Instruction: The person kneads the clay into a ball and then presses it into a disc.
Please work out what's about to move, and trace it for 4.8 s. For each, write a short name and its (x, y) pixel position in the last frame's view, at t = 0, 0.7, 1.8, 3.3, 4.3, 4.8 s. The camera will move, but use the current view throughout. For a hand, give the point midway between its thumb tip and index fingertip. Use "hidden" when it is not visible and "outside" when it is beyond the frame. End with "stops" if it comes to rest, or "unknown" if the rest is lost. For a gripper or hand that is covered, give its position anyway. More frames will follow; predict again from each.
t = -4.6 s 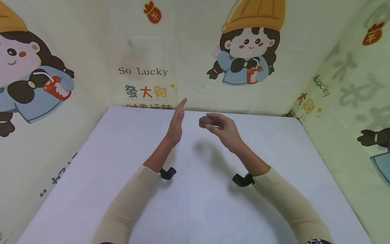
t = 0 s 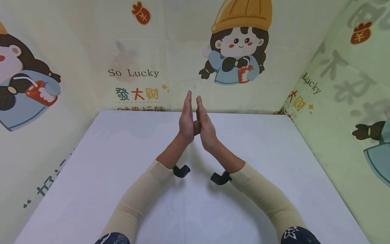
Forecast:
brown clay ball: (197, 127) (203, 128) (207, 125) (205, 121) (209, 123) (208, 121)
left hand: (188, 95) (198, 101) (202, 100) (202, 89) (208, 100) (205, 97)
right hand: (200, 103) (209, 96) (215, 92) (211, 96) (217, 89) (214, 93)

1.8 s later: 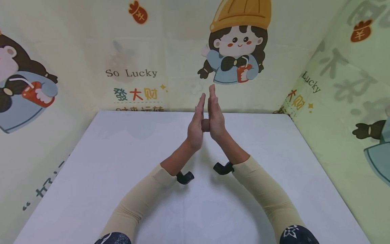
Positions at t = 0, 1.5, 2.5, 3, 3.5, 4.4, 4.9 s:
brown clay ball: (205, 125) (204, 121) (208, 123) (207, 122) (201, 121) (198, 121) (203, 124)
left hand: (200, 100) (201, 89) (207, 100) (203, 97) (195, 88) (192, 85) (201, 98)
right hand: (213, 92) (209, 97) (216, 89) (212, 93) (206, 96) (203, 102) (211, 93)

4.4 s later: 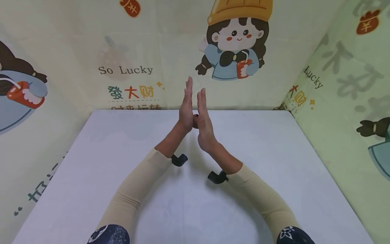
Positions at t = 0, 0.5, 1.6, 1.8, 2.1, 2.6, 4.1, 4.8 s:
brown clay ball: (196, 121) (202, 124) (210, 123) (209, 123) (208, 121) (202, 121) (206, 122) (210, 124)
left hand: (189, 83) (199, 96) (207, 103) (206, 101) (202, 98) (195, 90) (205, 94) (209, 101)
right hand: (201, 101) (210, 92) (226, 82) (222, 83) (217, 85) (208, 92) (216, 90) (223, 86)

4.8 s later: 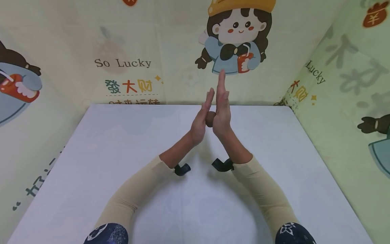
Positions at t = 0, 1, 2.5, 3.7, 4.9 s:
brown clay ball: (210, 119) (211, 119) (200, 118) (207, 116) (215, 115)
left hand: (210, 96) (207, 95) (192, 80) (209, 88) (212, 94)
right hand: (224, 79) (220, 83) (204, 95) (216, 85) (225, 75)

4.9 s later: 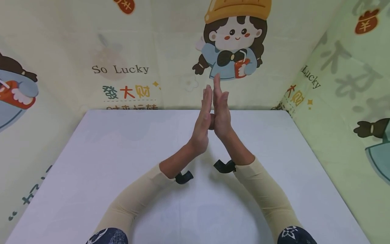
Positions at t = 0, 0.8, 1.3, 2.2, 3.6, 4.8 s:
brown clay ball: (212, 121) (206, 120) (203, 121) (202, 121) (214, 118) (206, 117)
left hand: (209, 100) (201, 87) (196, 86) (200, 88) (210, 100) (201, 87)
right hand: (221, 81) (211, 91) (207, 97) (206, 101) (228, 74) (210, 85)

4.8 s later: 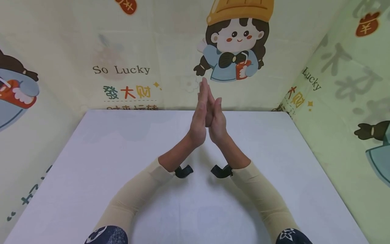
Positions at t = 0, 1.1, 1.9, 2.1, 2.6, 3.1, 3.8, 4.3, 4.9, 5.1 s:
left hand: (204, 90) (200, 78) (206, 90) (208, 94) (211, 99) (210, 98) (201, 91) (195, 82) (201, 89) (203, 92)
right hand: (213, 87) (212, 96) (214, 93) (218, 91) (224, 86) (222, 85) (214, 97) (208, 101) (211, 98) (214, 96)

